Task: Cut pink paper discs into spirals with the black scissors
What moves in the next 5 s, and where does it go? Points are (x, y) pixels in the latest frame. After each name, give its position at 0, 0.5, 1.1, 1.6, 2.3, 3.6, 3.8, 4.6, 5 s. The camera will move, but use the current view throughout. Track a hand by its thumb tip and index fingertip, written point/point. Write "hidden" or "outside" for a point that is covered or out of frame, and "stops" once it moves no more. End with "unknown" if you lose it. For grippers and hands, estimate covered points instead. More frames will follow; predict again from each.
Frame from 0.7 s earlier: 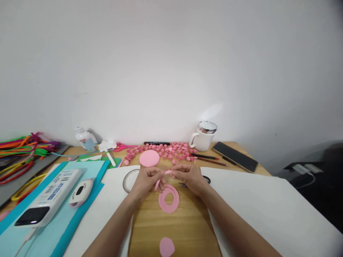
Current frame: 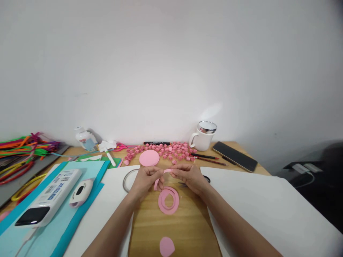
pink paper spiral: (168, 197) (168, 197) (167, 197) (168, 191) (168, 190) (168, 188) (168, 188) (166, 188) (165, 188)

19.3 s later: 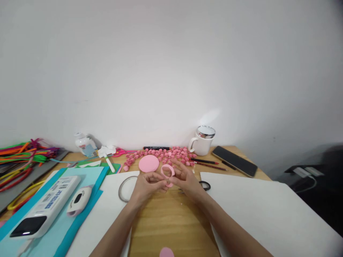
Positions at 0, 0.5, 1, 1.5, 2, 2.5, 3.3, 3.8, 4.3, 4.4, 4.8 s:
pink paper spiral: (168, 174) (170, 186) (159, 170) (153, 171) (152, 172) (161, 176) (164, 171) (164, 170) (165, 173) (159, 176) (157, 174)
left hand: (169, 182)/(166, 182) (173, 188)/(169, 179) (161, 173)/(160, 174) (155, 170)/(155, 171) (154, 172)/(153, 172) (155, 171)/(155, 172) (160, 173)/(159, 171) (162, 173)/(161, 171) (161, 173)/(160, 172) (159, 172)/(158, 172) (155, 169)/(155, 168)
right hand: (171, 178)/(171, 161) (168, 179)/(164, 181) (168, 182)/(168, 177) (149, 178)/(151, 177) (148, 177)/(153, 177) (163, 179)/(165, 180) (164, 178)/(169, 171) (165, 172)/(168, 167) (166, 160)/(166, 154) (168, 162)/(169, 161) (164, 177)/(167, 180)

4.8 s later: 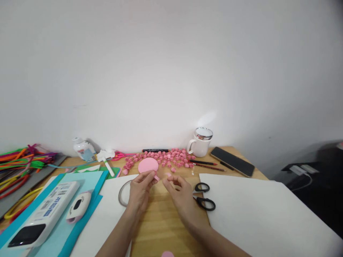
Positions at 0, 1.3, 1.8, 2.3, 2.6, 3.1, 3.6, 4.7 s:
pink paper spiral: (156, 178) (154, 181) (150, 182) (153, 181) (159, 173) (158, 172) (155, 174) (160, 173)
left hand: (155, 173)/(154, 172) (165, 182)/(163, 179) (153, 172)/(151, 181) (153, 173)/(153, 175) (156, 174)/(156, 173) (161, 176)/(157, 172) (157, 175)/(157, 179) (157, 175)/(156, 173)
right hand: (164, 181)/(167, 183) (155, 177)/(158, 176) (161, 170)/(163, 168) (155, 183)/(154, 183) (163, 171)/(161, 176) (159, 168)/(158, 171) (157, 164)/(154, 166) (161, 171)/(164, 167)

